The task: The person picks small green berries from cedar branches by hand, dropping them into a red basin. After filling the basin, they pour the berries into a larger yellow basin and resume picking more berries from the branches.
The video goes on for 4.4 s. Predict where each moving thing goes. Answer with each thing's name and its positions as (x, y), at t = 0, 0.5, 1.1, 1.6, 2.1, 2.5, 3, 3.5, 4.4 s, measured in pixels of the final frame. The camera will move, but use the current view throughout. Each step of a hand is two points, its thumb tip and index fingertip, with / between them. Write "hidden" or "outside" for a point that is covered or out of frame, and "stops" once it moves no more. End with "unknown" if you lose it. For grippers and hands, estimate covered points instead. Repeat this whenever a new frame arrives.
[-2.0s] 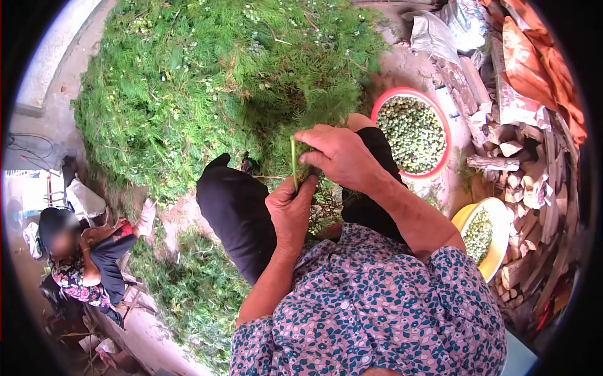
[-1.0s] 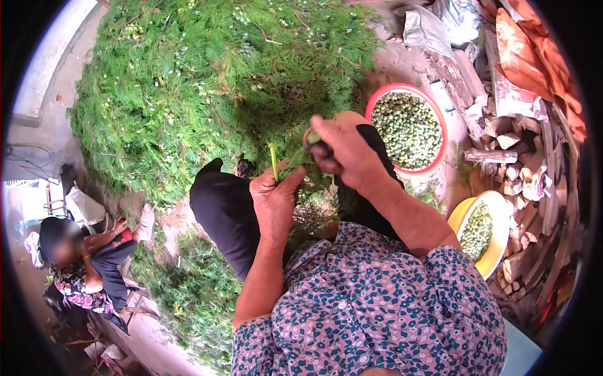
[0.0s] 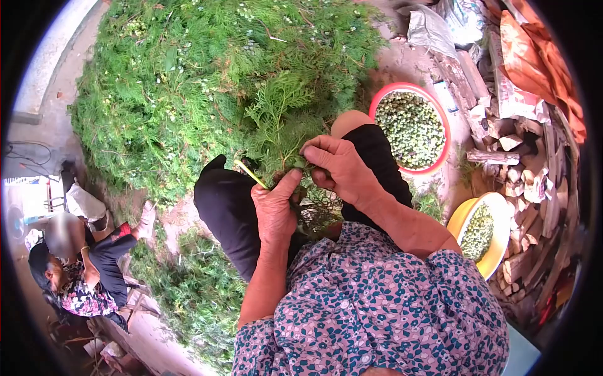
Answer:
cedar sprigs with a green stalk: (281, 153) (271, 157) (265, 158) (244, 182) (203, 176) (198, 180) (243, 170) (261, 154) (252, 155)
left hand: (298, 172)/(290, 167) (296, 173)/(289, 170) (248, 159)/(257, 157) (203, 165)/(214, 175) (170, 175)/(188, 181) (166, 186)/(175, 184) (164, 177)/(198, 138) (190, 168)/(223, 141) (256, 156)/(246, 146)
right hand: (307, 154)/(304, 155) (309, 160)/(308, 153) (398, 103)/(390, 99) (432, 128)/(440, 126) (428, 124)/(426, 124) (325, 159)/(316, 130) (305, 170)/(299, 169) (303, 162)/(296, 163) (296, 183)/(291, 174)

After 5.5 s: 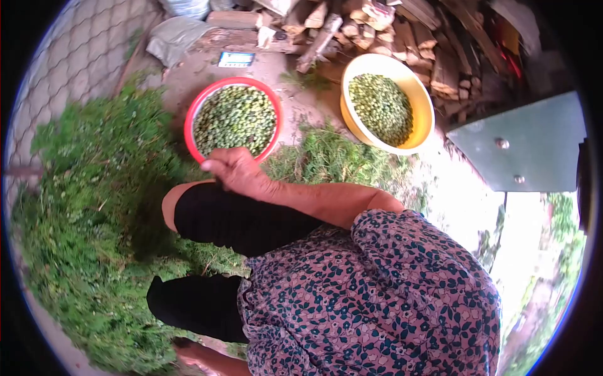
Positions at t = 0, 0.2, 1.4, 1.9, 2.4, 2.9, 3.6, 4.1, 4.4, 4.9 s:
large yellow basin: (386, 104) (386, 104) (387, 103) (367, 121) (373, 118) stops
left hand: (178, 338)/(174, 341) (129, 286)/(120, 280) (166, 202)/(167, 197) (161, 203)/(161, 197) (140, 210)/(135, 201) (141, 186)/(142, 177) (208, 168)/(211, 150) (177, 131)/(170, 124) (192, 162)/(193, 159) (200, 175)/(203, 168)
right hand: (204, 169)/(207, 170) (287, 175)/(288, 172) (358, 132)/(352, 125) (334, 156)/(329, 150) (276, 135)/(270, 137) (245, 144)/(237, 136) (235, 166)/(223, 157) (297, 180)/(296, 175) (277, 120)/(277, 116) (269, 119)/(269, 116)

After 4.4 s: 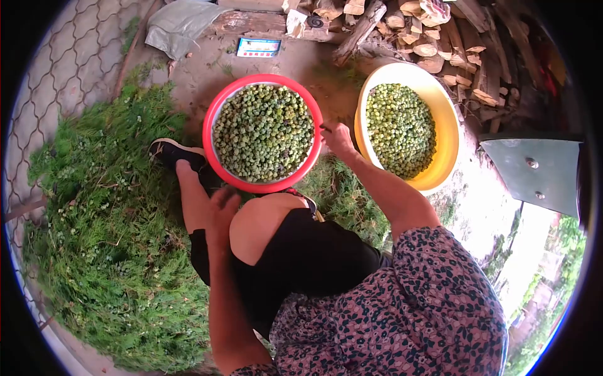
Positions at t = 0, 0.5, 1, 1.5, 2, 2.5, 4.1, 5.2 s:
red-rimmed white basin: (263, 133) (263, 133) (263, 133) (263, 133) (262, 132) (264, 138) (403, 145) (428, 133)
left hand: (239, 197)/(237, 190) (250, 211)/(251, 200) (260, 171)/(263, 158) (244, 171)/(242, 163) (235, 181)/(230, 178) (233, 184)/(228, 178) (412, 120)/(411, 105) (345, 179)/(344, 152)
right hand: (321, 134)/(320, 129) (306, 127)/(305, 124) (263, 172)/(262, 172) (333, 162)/(328, 156) (316, 105)/(316, 101) (303, 109)/(309, 105) (428, 184)/(424, 183) (440, 146)/(440, 149)

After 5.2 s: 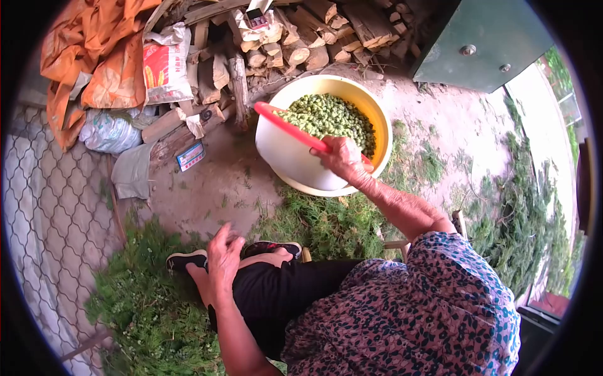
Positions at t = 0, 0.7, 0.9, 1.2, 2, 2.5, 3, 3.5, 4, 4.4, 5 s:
red-rimmed white basin: (303, 148) (298, 140) (307, 145) (323, 131) (275, 119) (216, 223) (209, 221) (203, 220) (211, 221) stops
left hand: (241, 239)/(232, 222) (229, 252)/(223, 240) (226, 254)/(220, 243) (222, 259)/(216, 248) (205, 272)/(199, 263) (191, 312)/(183, 305) (225, 358)/(220, 353) (219, 360)/(213, 356) (204, 339)/(195, 336) (207, 337)/(198, 334) (208, 333)/(201, 331)
right hand: (313, 152)/(321, 152) (332, 108)/(334, 115) (347, 107)/(349, 115) (381, 93)/(376, 100) (322, 84)/(322, 82) (229, 215)/(227, 207) (224, 237)/(220, 233) (238, 238)/(230, 239) (247, 225)/(239, 222) (321, 238)/(312, 239) (316, 237)/(311, 238)

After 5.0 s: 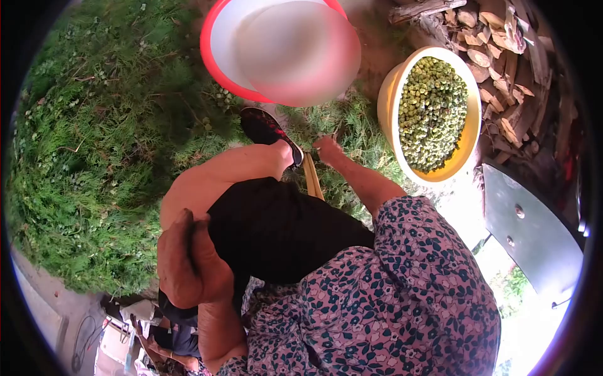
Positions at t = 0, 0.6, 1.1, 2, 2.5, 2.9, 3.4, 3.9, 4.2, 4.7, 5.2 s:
left hand: (194, 222)/(183, 214) (205, 222)/(190, 215) (206, 227)/(197, 216) (212, 230)/(195, 218) (210, 228)/(200, 220) (209, 224)/(200, 214) (209, 227)/(200, 218) (139, 285)/(132, 276) (128, 297)/(123, 288) (107, 253)/(105, 245) (101, 252)/(100, 244)
right hand: (322, 151)/(315, 146) (319, 152)/(312, 148) (329, 105)/(322, 100) (329, 106)/(322, 97) (328, 107)/(322, 101) (327, 112)/(319, 102) (418, 119)/(416, 106) (399, 69)/(397, 54) (131, 129)/(107, 104) (178, 100)/(178, 94) (183, 97)/(183, 85)

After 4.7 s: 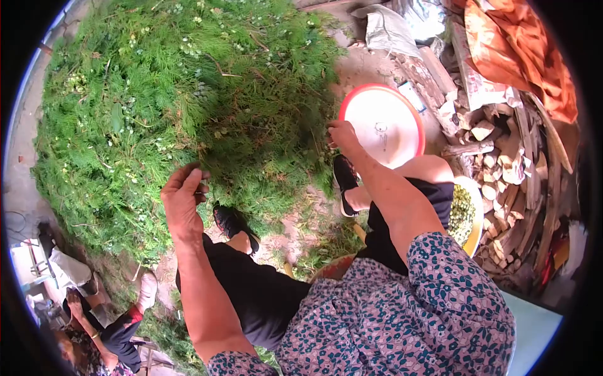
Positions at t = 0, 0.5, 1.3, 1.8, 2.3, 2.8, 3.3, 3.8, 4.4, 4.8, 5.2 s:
red-rimmed white basin: (383, 128) (383, 128) (383, 128) (383, 128) (380, 128) (373, 130) (344, 129) (334, 129) stops
cedar branch with berry clusters: hidden (308, 144) (236, 112) (155, 112) (160, 148) (166, 129) (152, 134) (120, 144) (127, 128) (125, 133) (123, 144)
left hand: (197, 170)/(197, 163) (189, 162)/(188, 156) (210, 164)/(214, 158) (152, 146)/(167, 137) (161, 176)/(147, 172) (150, 156)/(139, 152) (152, 155)/(155, 156) (137, 160)/(138, 169) (141, 148)/(137, 154) (141, 150)/(133, 150) (131, 154)/(137, 152)
right hand: (329, 129)/(326, 125) (308, 131)/(311, 123) (259, 65)/(260, 70) (206, 106)/(201, 117) (341, 137)/(348, 131) (342, 153)/(339, 144) (303, 122)/(298, 113) (150, 151)/(141, 142) (151, 142)/(142, 136) (151, 144)/(143, 139) (151, 126)/(147, 122)

